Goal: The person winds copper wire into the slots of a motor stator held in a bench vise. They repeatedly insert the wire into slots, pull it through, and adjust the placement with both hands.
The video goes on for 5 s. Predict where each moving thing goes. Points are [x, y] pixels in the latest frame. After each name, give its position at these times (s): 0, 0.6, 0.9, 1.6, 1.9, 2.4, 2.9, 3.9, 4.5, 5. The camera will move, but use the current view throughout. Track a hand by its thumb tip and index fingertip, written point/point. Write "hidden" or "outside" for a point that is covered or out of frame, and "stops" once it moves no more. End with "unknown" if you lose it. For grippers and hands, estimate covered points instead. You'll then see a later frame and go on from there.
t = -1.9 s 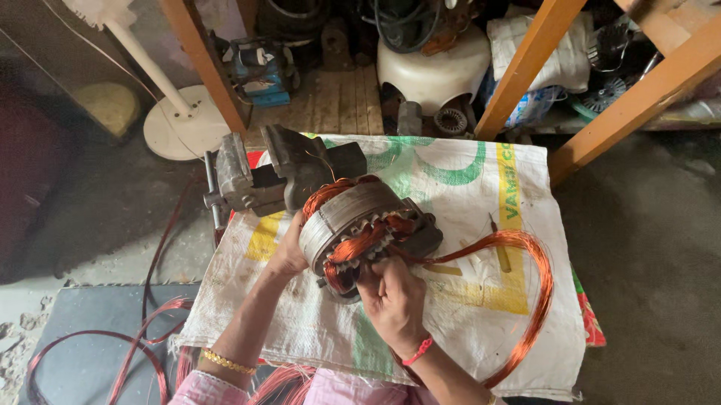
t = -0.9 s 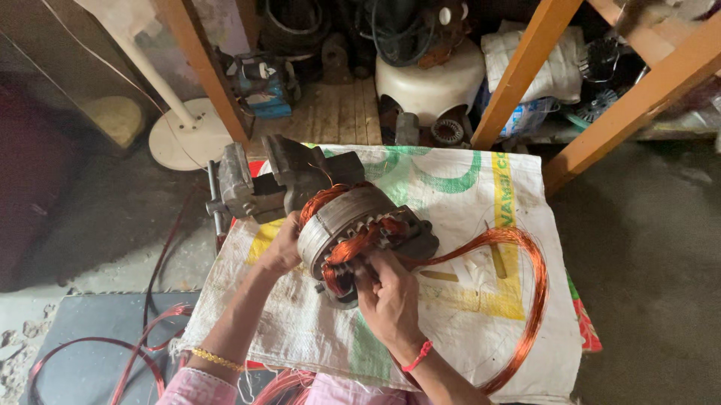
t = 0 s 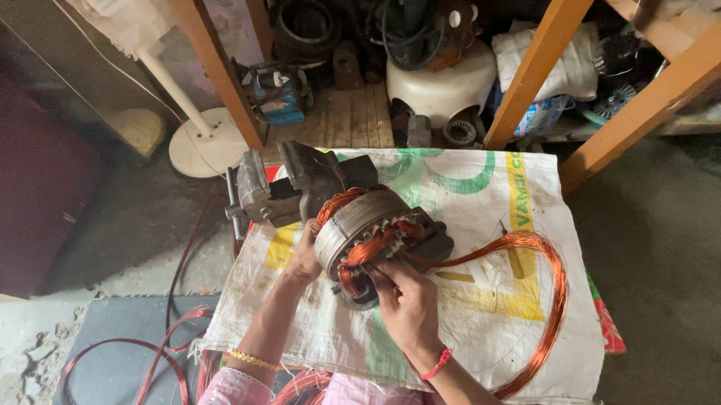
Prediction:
looped copper wire coil: [559, 279] [556, 268] [554, 262] [553, 270] [557, 277] [563, 268] [562, 278] [574, 284] stops
small white insulation paper strip: hidden hidden hidden hidden hidden hidden hidden [498, 269] [676, 277] [428, 306]
left hand: [343, 241]/[334, 222] [350, 256]/[338, 213] [345, 248]/[334, 220] [341, 237]/[340, 224] [341, 239]/[334, 221] [338, 234]/[330, 225] [339, 236]/[332, 227] [331, 241]/[322, 219] [292, 262]/[286, 241] [416, 307]/[420, 307]
right hand: [377, 273]/[375, 265] [374, 275]/[382, 278] [378, 275]/[389, 278] [379, 271]/[388, 280] [379, 273]/[381, 271] [368, 285]/[384, 283] [371, 289]/[383, 281] [504, 278]/[496, 263] [669, 273]/[674, 272] [446, 310]/[436, 303]

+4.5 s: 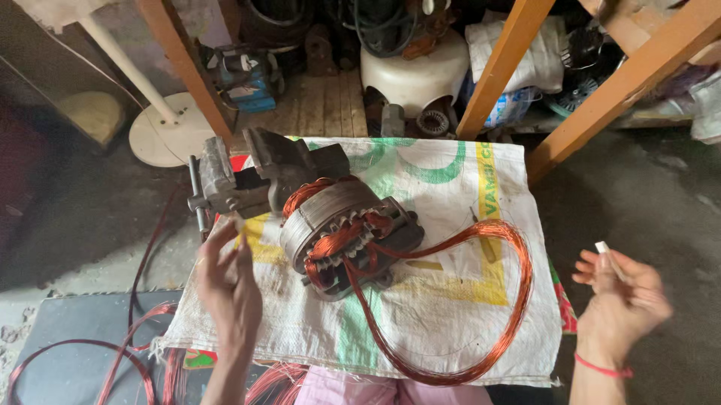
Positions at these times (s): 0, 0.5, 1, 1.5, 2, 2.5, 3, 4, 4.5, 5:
small white insulation paper strip: [605, 252] [376, 287] [387, 300] [394, 317] hidden hidden hidden [341, 255] stops
motor stator with copper windings: [335, 228] [335, 228] [335, 228] [335, 228] [335, 228] [335, 228] [335, 228] [324, 215] stops
left hand: [241, 246]/[235, 225] [365, 288]/[370, 288] [368, 306]/[368, 308] [384, 329]/[388, 322] [381, 397]/[384, 374] [361, 379]/[365, 366] [344, 345]/[350, 321] [340, 283]/[279, 215] [339, 274]/[274, 223] [335, 276]/[291, 221]
right hand: [600, 249]/[603, 248] [393, 290]/[382, 283] [391, 313]/[387, 302] [395, 327]/[395, 333] [388, 396]/[399, 392] [382, 399]/[377, 368] [376, 337]/[364, 323] [349, 265]/[352, 269] [349, 261]/[348, 260] [350, 261]/[352, 268]

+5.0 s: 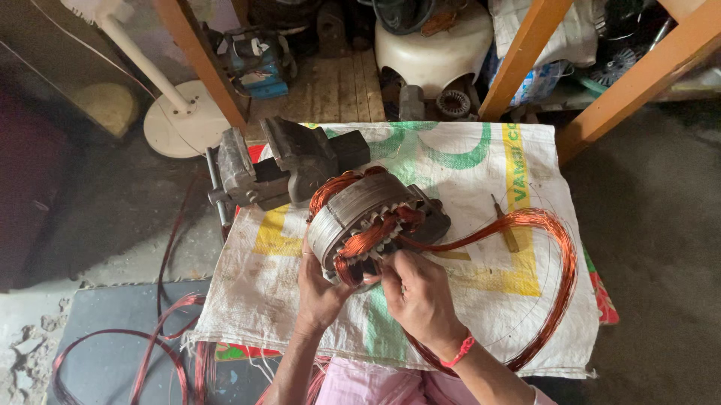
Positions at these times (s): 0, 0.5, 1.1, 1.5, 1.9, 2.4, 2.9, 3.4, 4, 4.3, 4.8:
motor stator with copper windings: [362, 219] [362, 219] [372, 232] [370, 224] [370, 218] [371, 221] [366, 219] [366, 218] [365, 221] [364, 225] [358, 225]
left hand: [370, 278]/[324, 221] [372, 282]/[337, 224] [406, 194]/[399, 180] [399, 196]/[403, 182] [395, 191]/[399, 178] [399, 194]/[402, 180] [396, 190]/[399, 179] [395, 195]/[401, 181] [398, 195]/[403, 182] [336, 174]/[324, 140] [332, 218]/[344, 196]
right hand: [387, 265]/[390, 271] [382, 266]/[385, 261] [384, 267]/[386, 263] [374, 264]/[380, 267] [381, 267]/[387, 271] [377, 261]/[385, 261] [379, 263]/[375, 249] [378, 262]/[375, 250] stops

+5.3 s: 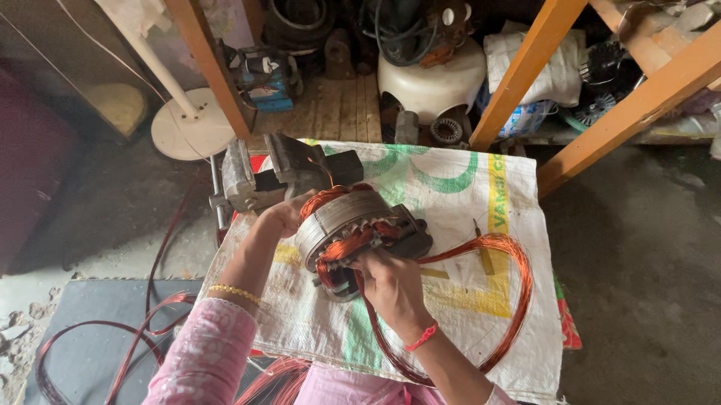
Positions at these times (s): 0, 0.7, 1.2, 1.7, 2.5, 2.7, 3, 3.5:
looped copper wire coil: [525, 278] [518, 273] [525, 277] [527, 274] [529, 276] [532, 278] [524, 286] [539, 268]
motor stator with copper windings: [348, 233] [342, 228] [347, 232] [351, 235] [345, 228] [344, 222] stops
left hand: [333, 220]/[338, 200] [330, 221]/[343, 203] [332, 224]/[344, 204] [333, 226]/[344, 204] [324, 210]/[326, 192] [322, 214]/[323, 191] [319, 198]/[318, 186] [303, 178]/[324, 190]
right hand: [361, 264]/[358, 261] [357, 270]/[358, 263] [358, 264]/[360, 265] [363, 256]/[361, 258] [364, 271]/[359, 265] [391, 262]/[396, 248] [373, 279]/[386, 248] [368, 281]/[392, 261]

